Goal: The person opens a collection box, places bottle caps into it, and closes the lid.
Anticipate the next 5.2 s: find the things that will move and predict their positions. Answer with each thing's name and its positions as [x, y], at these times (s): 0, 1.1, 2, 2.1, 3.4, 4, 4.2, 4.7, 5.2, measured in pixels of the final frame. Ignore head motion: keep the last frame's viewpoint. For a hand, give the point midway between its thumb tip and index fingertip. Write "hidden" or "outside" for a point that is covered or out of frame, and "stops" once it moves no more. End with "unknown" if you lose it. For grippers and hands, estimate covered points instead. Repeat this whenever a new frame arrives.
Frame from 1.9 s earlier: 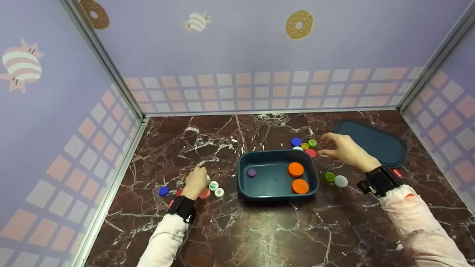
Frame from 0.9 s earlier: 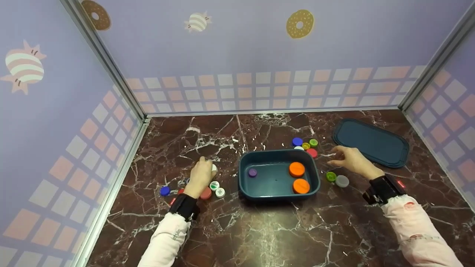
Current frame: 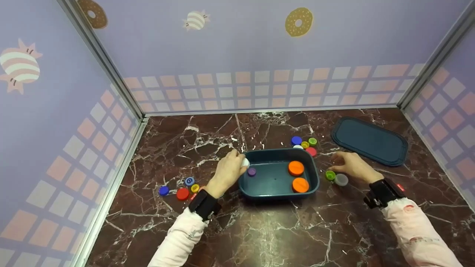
plain white bottle cap: [245, 162] [253, 184] [253, 190] stops
translucent gray bottle cap: [341, 179] [341, 179] [340, 179] [340, 179] [321, 158] [296, 155] [288, 159] [282, 165] [280, 166]
left hand: [242, 161] [248, 180] [251, 178] [251, 177] [247, 170] [240, 171] [237, 171] [230, 168] [224, 169]
right hand: [327, 162] [334, 168] [335, 175] [335, 176] [317, 157] [292, 153] [285, 157] [280, 163] [278, 162]

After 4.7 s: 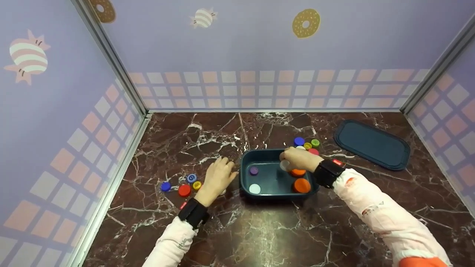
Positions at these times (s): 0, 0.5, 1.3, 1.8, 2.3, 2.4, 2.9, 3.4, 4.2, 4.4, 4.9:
left hand: [232, 166] [227, 167] [212, 164] [206, 164] [204, 167] [203, 167] [199, 170] [192, 169] [193, 166] [196, 164] [210, 155]
right hand: [282, 163] [281, 162] [282, 159] [284, 155] [296, 147] [299, 145] [313, 144] [320, 148] [327, 159] [327, 161] [327, 166]

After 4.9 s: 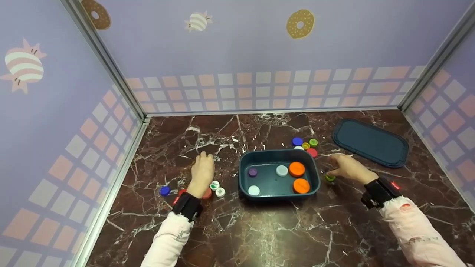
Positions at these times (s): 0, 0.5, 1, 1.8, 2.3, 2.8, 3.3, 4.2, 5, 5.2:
green bottle cap: [330, 177] [330, 177] [329, 177] [329, 176] [329, 175] [329, 174] [329, 169] [319, 158] [299, 163] [294, 166]
left hand: [209, 158] [236, 157] [252, 165] [253, 172] [253, 167] [246, 164] [243, 161] [229, 160] [219, 165] [217, 166]
right hand: [325, 166] [324, 167] [325, 168] [325, 169] [322, 171] [323, 173] [324, 168] [313, 156] [293, 164] [290, 165]

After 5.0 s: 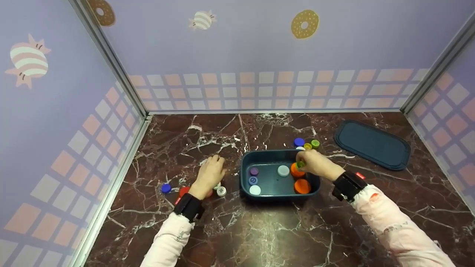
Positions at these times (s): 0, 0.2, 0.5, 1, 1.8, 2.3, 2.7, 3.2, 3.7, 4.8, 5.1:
green bottle cap: [301, 163] [296, 166] [293, 170] [291, 179] stops
white bottle cap with green logo: [217, 185] [217, 185] [217, 185] [217, 185] hidden hidden hidden hidden hidden [250, 160] [255, 161]
left hand: [221, 163] [219, 165] [217, 169] [213, 171] [216, 175] [216, 177] [216, 178] [213, 173] [219, 164] [248, 155] [253, 157]
right hand: [295, 164] [292, 166] [289, 170] [287, 174] [290, 169] [292, 167] [293, 167] [294, 163] [297, 155] [309, 148] [314, 148]

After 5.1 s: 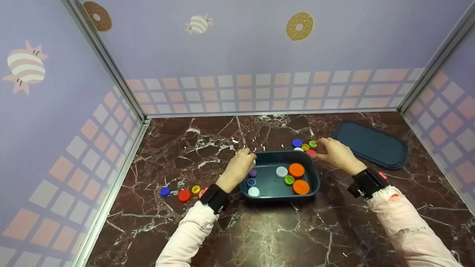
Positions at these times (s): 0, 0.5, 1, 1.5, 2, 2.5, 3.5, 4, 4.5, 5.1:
white bottle cap with green logo: [253, 162] hidden hidden hidden hidden [262, 173] stops
left hand: [251, 158] [258, 157] [264, 159] [265, 160] [264, 164] [261, 160] [253, 158] [248, 158] [243, 159] [239, 158]
right hand: [311, 149] [316, 151] [322, 154] [324, 157] [322, 158] [319, 156] [311, 150] stops

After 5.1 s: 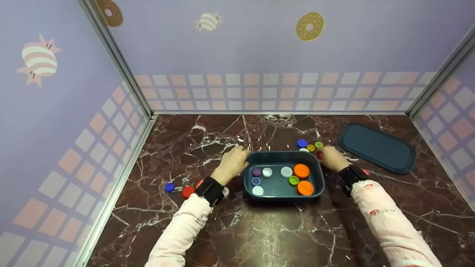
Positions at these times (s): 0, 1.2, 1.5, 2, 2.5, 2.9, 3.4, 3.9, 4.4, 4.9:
red bottle cap: [320, 155] [294, 166] [291, 176] [289, 187] stops
white bottle cap with small print: [226, 191] [226, 191] [226, 191] [226, 191] [226, 191] [226, 191] hidden hidden hidden [227, 172]
left hand: [244, 157] [231, 161] [229, 163] [226, 166] [226, 169] [227, 176] [227, 189] [224, 188] [224, 186] [223, 169]
right hand: [314, 154] [290, 165] [287, 176] [286, 186] [286, 181] [285, 180] [285, 178] stops

